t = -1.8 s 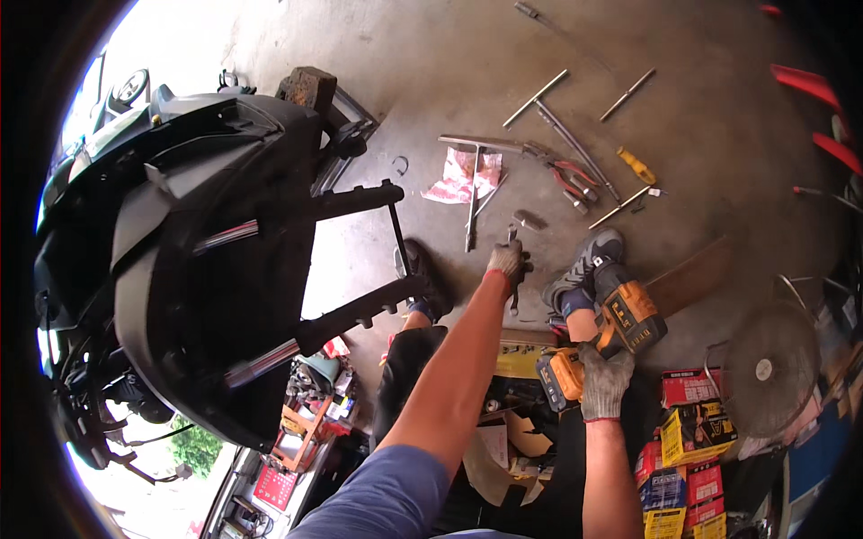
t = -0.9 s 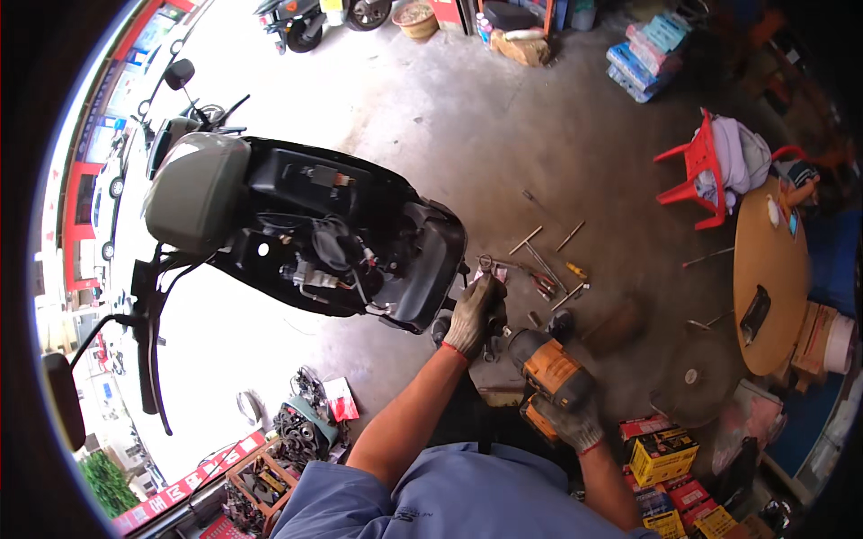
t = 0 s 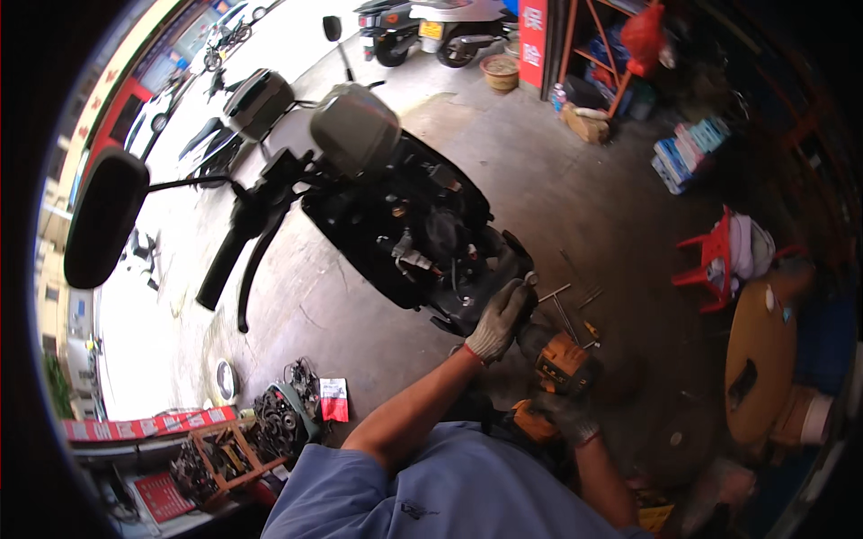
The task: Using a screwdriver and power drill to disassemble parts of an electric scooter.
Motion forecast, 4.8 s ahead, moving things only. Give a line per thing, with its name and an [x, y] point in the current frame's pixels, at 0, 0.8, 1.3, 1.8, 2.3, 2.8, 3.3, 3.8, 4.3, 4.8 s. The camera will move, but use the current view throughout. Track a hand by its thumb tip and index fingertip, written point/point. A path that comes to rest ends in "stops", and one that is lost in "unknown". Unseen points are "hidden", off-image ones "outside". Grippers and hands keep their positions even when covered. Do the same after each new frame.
orange cordless impact driver: [560, 375] [475, 330] [472, 329] [450, 251] [448, 236] [456, 241] [457, 236] [442, 228] stops
steel spanner: [510, 321] [420, 324] [419, 319] [379, 231] hidden hidden hidden hidden hidden hidden
left hand: [518, 288]/[529, 293] [417, 262]/[441, 270] [411, 256]/[436, 257] [376, 238]/[379, 234] [375, 215]/[381, 202] [389, 214]/[393, 208] [388, 215]/[391, 200] [395, 210]/[398, 200] [386, 178]/[389, 173] [390, 163]/[394, 159]
right hand: [531, 415]/[533, 400] [457, 358]/[461, 335] [455, 346]/[457, 330] [440, 271]/[441, 248] [427, 250]/[432, 234] [435, 249]/[442, 235] [436, 250]/[443, 236] [420, 244]/[422, 236] stops

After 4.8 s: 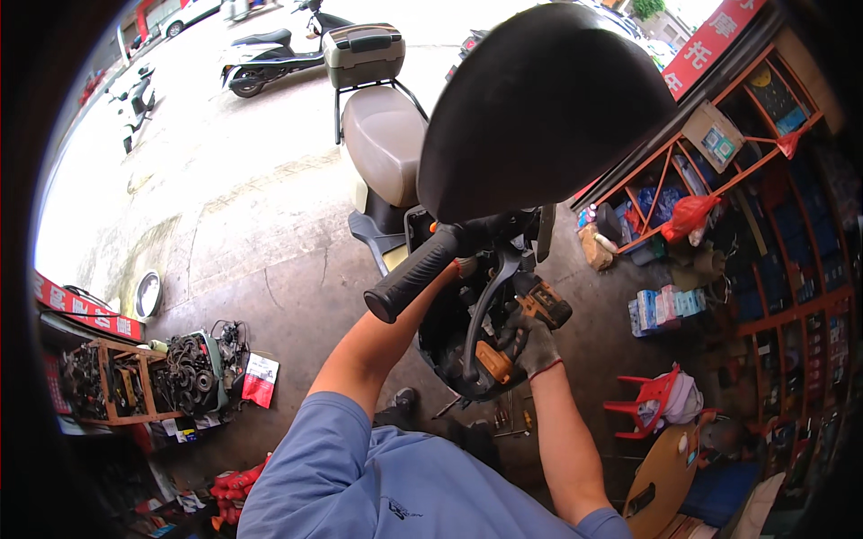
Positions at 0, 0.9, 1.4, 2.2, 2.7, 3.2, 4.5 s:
orange cordless impact driver: [534, 314] [533, 315] [534, 314] [528, 315] [528, 315] [525, 318] [540, 479]
left hand: [489, 219]/[489, 215] [484, 211]/[486, 209] [487, 229]/[488, 227] [491, 211]/[494, 213] [496, 205]/[498, 209] [506, 208]/[507, 213] [484, 343]/[480, 352]
right hand: [512, 319]/[511, 308] [511, 321]/[516, 311] [511, 321]/[516, 311] [505, 322]/[511, 313] [508, 324]/[512, 315] [506, 325]/[509, 318] [533, 478]/[533, 478]

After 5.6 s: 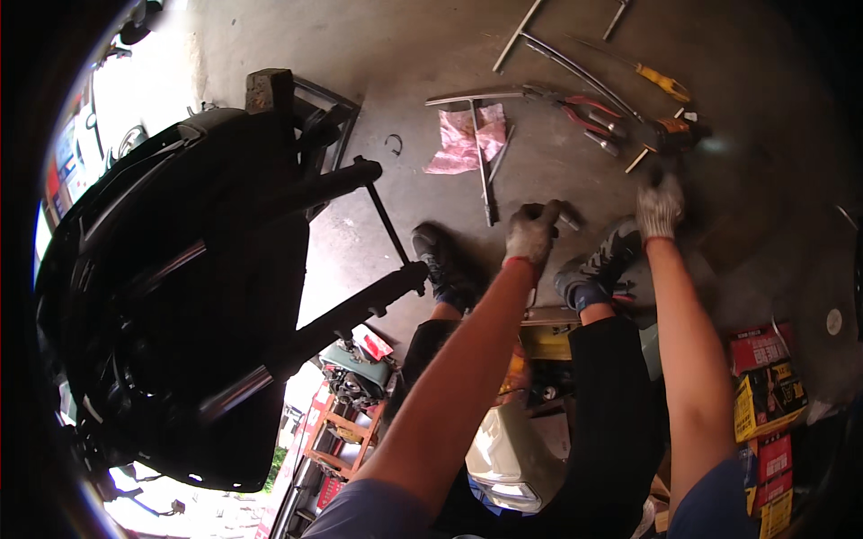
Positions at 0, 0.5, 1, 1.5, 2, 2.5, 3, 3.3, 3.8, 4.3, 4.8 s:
orange cordless impact driver: [670, 143] [633, 192] stops
steel spanner: [538, 263] [569, 216] [522, 285] hidden hidden hidden hidden hidden hidden hidden hidden
left hand: [552, 205]/[545, 214] [583, 211]/[571, 199] [495, 400]/[502, 376] [153, 474]/[148, 455] [81, 418]/[74, 387] [84, 422]/[77, 395] [81, 426]/[73, 397] [82, 417]/[74, 391] [89, 409]/[87, 396] [88, 406]/[83, 387] [88, 437]/[80, 409]
right hand: [635, 175]/[647, 171] [596, 180]/[591, 181] [610, 285]/[600, 276] unknown

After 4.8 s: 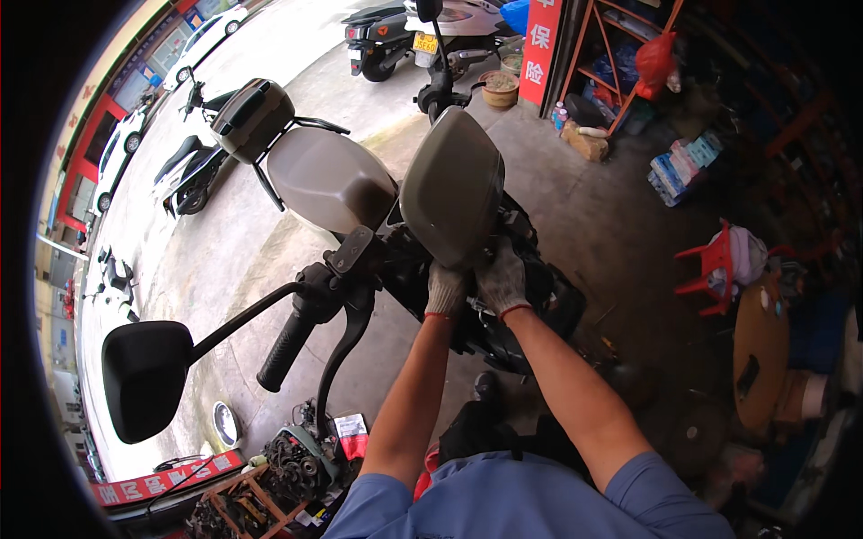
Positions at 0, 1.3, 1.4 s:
left hand: [471, 255]/[464, 243] [424, 434]/[425, 426] [418, 435]/[420, 427]
right hand: [480, 249]/[488, 241] [490, 415]/[488, 414] [487, 413]/[485, 413]

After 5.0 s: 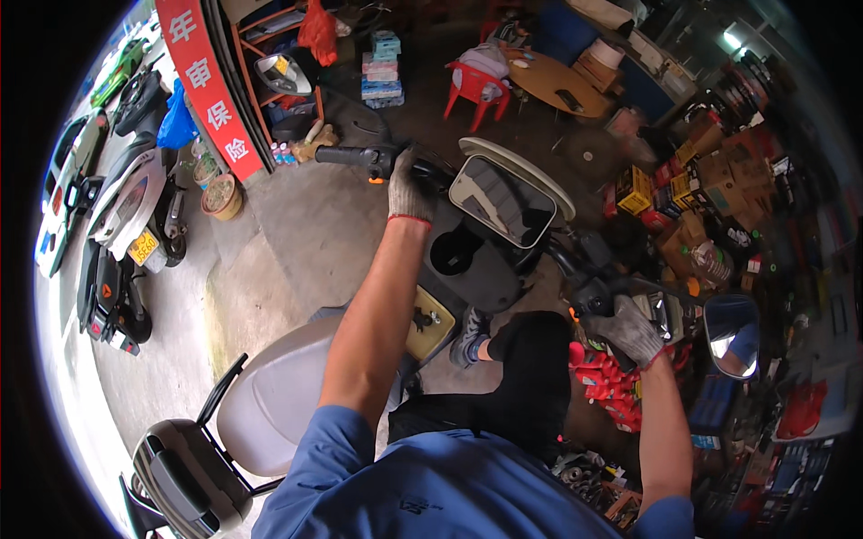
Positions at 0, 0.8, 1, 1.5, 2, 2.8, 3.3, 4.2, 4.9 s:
scooter handlebar assembly with display and mirrors: [496, 213] [536, 182] [560, 167] [597, 149] [619, 155] [586, 143] [586, 112] [547, 125] [521, 128]
left hand: [414, 151]/[419, 143] [436, 95]/[438, 97] [456, 80]/[459, 80] [508, 78]/[514, 75] [579, 96]/[576, 93] [607, 109]/[589, 97] [566, 103]/[561, 92] [551, 201]/[538, 199] [505, 181]/[494, 190]
right hand: [587, 323]/[599, 312] [640, 296]/[638, 296] [661, 264]/[655, 269] [666, 224]/[654, 229] [638, 217]/[627, 219] [579, 193]/[569, 194] [570, 126]/[561, 112] [557, 67]/[543, 64] [544, 77]/[533, 74]

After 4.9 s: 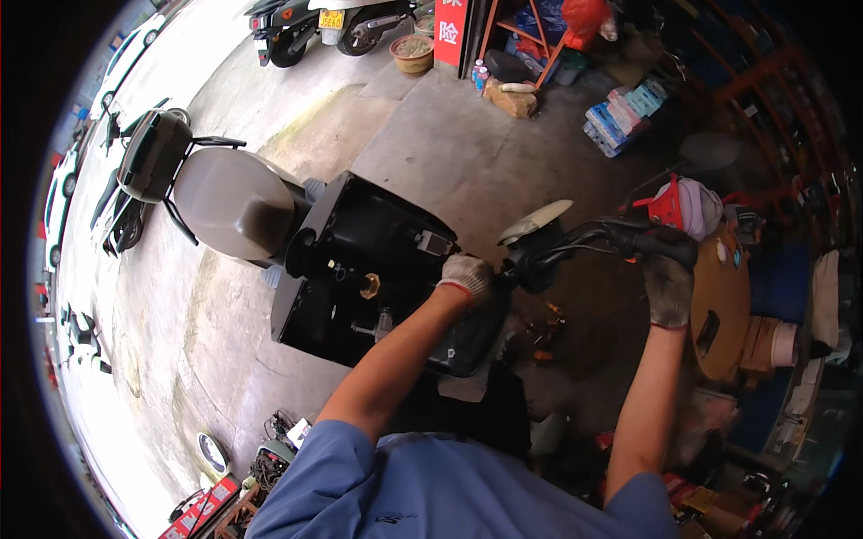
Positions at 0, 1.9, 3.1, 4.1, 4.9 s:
scooter handlebar assembly with display and mirrors: [539, 252] [497, 245] stops
left hand: [498, 283]/[485, 278] [473, 267]/[465, 261] [375, 279]/[354, 273] [388, 398]/[379, 393] [385, 472]/[387, 468]
right hand: [674, 252]/[668, 233] [570, 283]/[558, 273] [532, 327]/[525, 323] [543, 331]/[543, 334] [417, 406]/[420, 402]

